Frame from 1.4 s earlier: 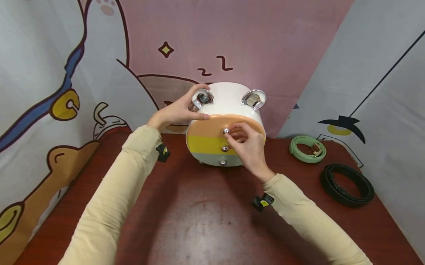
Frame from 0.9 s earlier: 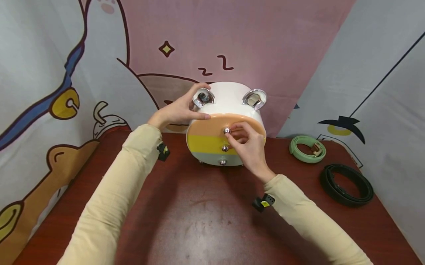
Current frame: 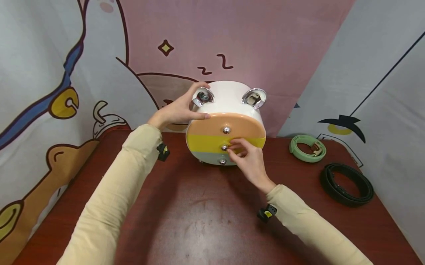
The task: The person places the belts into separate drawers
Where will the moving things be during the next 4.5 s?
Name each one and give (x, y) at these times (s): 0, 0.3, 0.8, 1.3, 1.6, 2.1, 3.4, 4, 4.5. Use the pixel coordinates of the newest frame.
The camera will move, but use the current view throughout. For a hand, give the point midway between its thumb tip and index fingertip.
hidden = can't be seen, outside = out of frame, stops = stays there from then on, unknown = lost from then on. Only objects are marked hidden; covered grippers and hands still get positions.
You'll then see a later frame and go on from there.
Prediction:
yellow drawer with silver knob: (221, 144) (221, 144) (221, 144) (223, 144) (224, 144) (224, 145) (226, 149) (226, 152) (226, 153)
right hand: (233, 148) (231, 149) (229, 149) (228, 148) (227, 148) (228, 148) (228, 156) (228, 163) (228, 166)

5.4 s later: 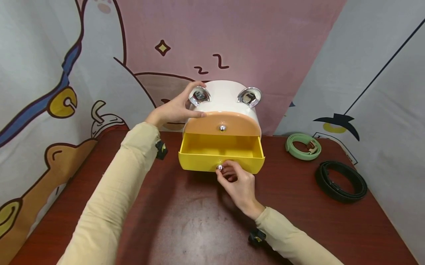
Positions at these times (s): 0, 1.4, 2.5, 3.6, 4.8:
yellow drawer with silver knob: (221, 153) (222, 156) (222, 159) (223, 160) (223, 162)
right hand: (224, 170) (223, 174) (224, 180) (225, 185) (225, 188)

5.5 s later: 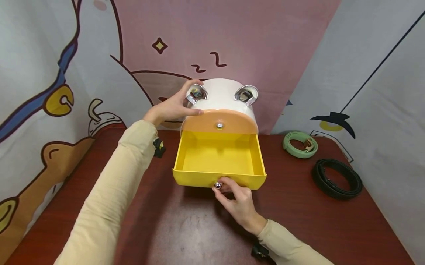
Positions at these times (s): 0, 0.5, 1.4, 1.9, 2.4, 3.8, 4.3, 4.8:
right hand: (220, 186) (227, 187) (258, 159) (272, 145) (278, 141) (299, 140) (314, 140) (321, 144)

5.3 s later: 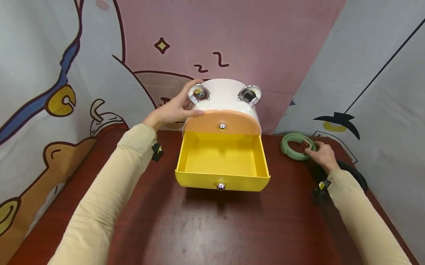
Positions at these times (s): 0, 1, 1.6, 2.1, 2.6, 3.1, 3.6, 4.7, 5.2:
coiled green belt: (298, 146) (288, 151) (287, 151) (283, 149) (282, 144) (284, 141) (284, 139) (272, 148) (258, 154)
right hand: (316, 146) (306, 149) (307, 148) (304, 143) (305, 137) (306, 133) (308, 130) (296, 134) (282, 139)

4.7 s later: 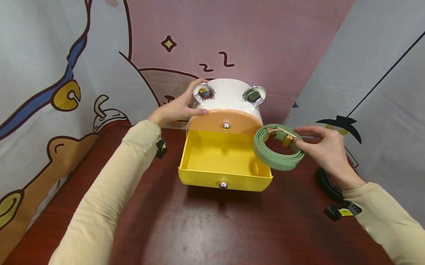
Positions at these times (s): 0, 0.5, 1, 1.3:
coiled green belt: (279, 146) (265, 152) (260, 152) (257, 152)
right hand: (300, 135) (286, 140) (280, 139) (278, 139)

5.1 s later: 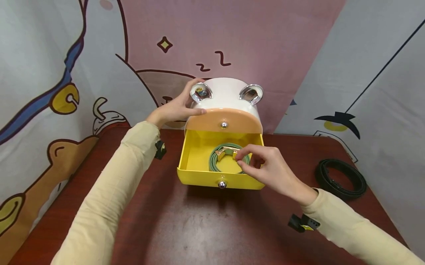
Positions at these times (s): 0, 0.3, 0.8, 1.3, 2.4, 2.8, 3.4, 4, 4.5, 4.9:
yellow drawer with silver knob: (222, 162) (222, 162) (222, 162) (222, 162) (222, 161) (222, 159) (222, 156) (222, 154) (223, 152) (223, 150)
right hand: (242, 163) (239, 174) (231, 188) (228, 190) (226, 184) (224, 180) (225, 174) (225, 169) (225, 164) (225, 159)

